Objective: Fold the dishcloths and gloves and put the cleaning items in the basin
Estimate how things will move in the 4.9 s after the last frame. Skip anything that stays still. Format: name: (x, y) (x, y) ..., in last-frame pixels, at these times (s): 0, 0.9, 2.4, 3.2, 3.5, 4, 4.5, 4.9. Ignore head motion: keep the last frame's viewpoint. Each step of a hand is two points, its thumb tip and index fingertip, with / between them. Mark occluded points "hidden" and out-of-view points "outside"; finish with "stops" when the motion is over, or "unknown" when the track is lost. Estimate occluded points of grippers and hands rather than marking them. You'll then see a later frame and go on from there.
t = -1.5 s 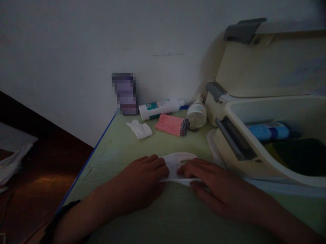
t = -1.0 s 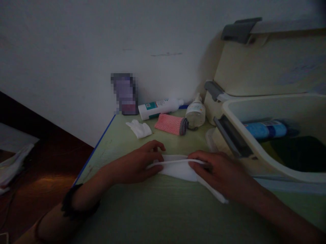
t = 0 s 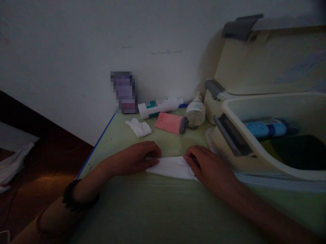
white glove: (176, 168) (175, 164) (176, 172) (175, 176) (174, 183) (176, 181) (178, 169) (179, 156)
left hand: (156, 161)/(158, 160) (162, 158)/(161, 144) (173, 162)/(166, 144) (173, 157)/(167, 142) (172, 154)/(169, 150) (170, 153)/(169, 150) (174, 163)/(173, 154) (173, 159)/(173, 159)
right hand: (186, 157)/(187, 161) (185, 164)/(180, 156) (184, 153)/(186, 148) (182, 163)/(186, 147) (180, 168)/(183, 146) (179, 166)/(177, 160) (185, 155)/(180, 147) (181, 161)/(177, 155)

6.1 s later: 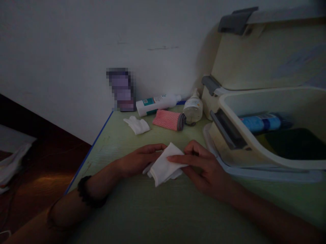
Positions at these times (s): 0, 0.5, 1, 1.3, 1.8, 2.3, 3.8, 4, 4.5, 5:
white glove: (167, 164) (172, 148) (172, 147) (170, 149) (170, 151) (170, 152) (169, 150) (170, 150) (165, 150) (172, 157)
left hand: (167, 155)/(172, 152) (164, 153)/(164, 153) (167, 163)/(175, 156) (159, 156)/(164, 153) (160, 154)/(162, 152) (163, 162)/(162, 160) (167, 162)/(168, 140) (166, 163)/(168, 140) (143, 141)/(147, 138) (151, 163)/(154, 162)
right hand: (183, 166)/(167, 160) (181, 153)/(183, 156) (185, 158)/(178, 142) (182, 158)/(176, 154) (182, 158)/(178, 157) (184, 157)/(177, 157) (177, 163)/(177, 145) (176, 165)/(179, 143) (176, 167)/(169, 149) (179, 165)/(174, 158)

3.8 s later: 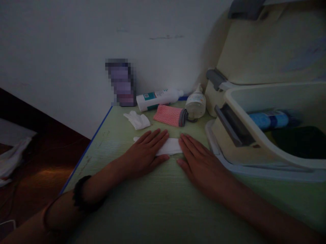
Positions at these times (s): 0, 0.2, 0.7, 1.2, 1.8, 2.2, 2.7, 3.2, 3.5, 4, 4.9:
white glove: (170, 146) (171, 146) (166, 146) (173, 154) (174, 150) (175, 149) (175, 149) (175, 149) (175, 149) (175, 149) (173, 153)
left hand: (167, 158)/(169, 136) (167, 159)/(169, 136) (143, 137)/(148, 134) (152, 159)/(155, 157) (148, 158)/(153, 152) (146, 159)/(151, 155) (137, 158)/(147, 156) (155, 159)/(154, 154) (156, 158)/(157, 157) (156, 156)/(157, 153) (157, 159)/(157, 156)
right hand: (178, 160)/(178, 141) (177, 162)/(180, 140) (177, 163)/(170, 145) (180, 161)/(175, 154) (172, 178)/(160, 166) (173, 178)/(160, 165) (172, 179)/(161, 166) (173, 179)/(160, 166) (173, 179)/(161, 165) (173, 179)/(160, 165) (178, 173)/(171, 154)

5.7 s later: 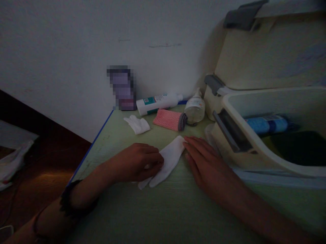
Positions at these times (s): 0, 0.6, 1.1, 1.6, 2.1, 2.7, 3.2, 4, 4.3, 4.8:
white glove: (166, 161) (170, 173) (167, 173) (166, 170) (169, 165) (170, 169) (170, 168) (170, 162) (170, 159) (168, 160)
left hand: (161, 166)/(161, 168) (165, 165)/(166, 163) (162, 153)/(166, 141) (165, 148)/(163, 147) (168, 155)/(168, 151) (169, 163)/(165, 152) (165, 153)/(166, 152) (170, 155)/(166, 157) (169, 151)/(169, 151) (169, 155)/(169, 157)
right hand: (188, 155)/(182, 143) (177, 156)/(176, 139) (175, 161)/(174, 140) (173, 157)/(172, 136) (177, 156)/(167, 152) (177, 156)/(172, 141) (175, 158)/(170, 154) (176, 159)/(179, 156) (175, 159)/(180, 159) (177, 153)/(181, 156)

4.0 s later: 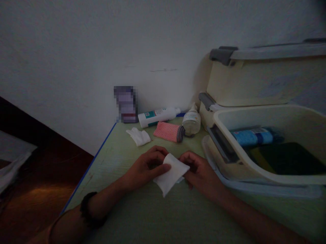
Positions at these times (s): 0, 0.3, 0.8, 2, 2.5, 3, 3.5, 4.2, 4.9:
white glove: (171, 174) (170, 171) (169, 172) (168, 173) (170, 169) (167, 167) (172, 161) (169, 155) (170, 163)
left hand: (170, 166)/(167, 168) (169, 162)/(169, 163) (169, 167)/(169, 168) (170, 167)/(171, 162) (165, 177)/(163, 159) (161, 176)/(166, 161) (166, 189)/(169, 169) (161, 164)/(164, 158) (161, 175)/(168, 174)
right hand: (176, 170)/(179, 167) (175, 170)/(180, 171) (177, 164)/(180, 168) (181, 175)/(176, 166) (183, 169)/(176, 160) (177, 166)/(170, 154) (179, 158)/(181, 156) (184, 154)/(177, 153) (183, 158)/(184, 138)

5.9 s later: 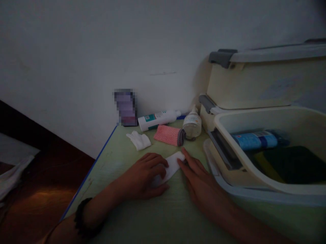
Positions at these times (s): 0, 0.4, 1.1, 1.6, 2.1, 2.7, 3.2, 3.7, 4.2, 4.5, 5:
white glove: (166, 169) (166, 168) (167, 169) (167, 169) (167, 170) (168, 169) (164, 170) (165, 178) (173, 178) (176, 180) (179, 179)
left hand: (167, 186)/(165, 182) (154, 179)/(160, 179) (154, 181)/(157, 176) (148, 171)/(151, 174) (147, 169)/(150, 172) (156, 170)/(156, 164) (156, 174)/(155, 167) (163, 185)/(164, 179) (176, 188)/(174, 185) (174, 198)/(172, 201) (165, 211)/(178, 211)
right hand: (188, 175)/(177, 159) (184, 170)/(177, 168) (185, 170)/(179, 168) (187, 172)/(179, 170) (182, 175)/(181, 175) (183, 175)/(181, 176) (175, 173)/(176, 157) (184, 158)/(183, 161) (180, 162)/(179, 163) (186, 156)/(183, 158) (188, 153)/(184, 155)

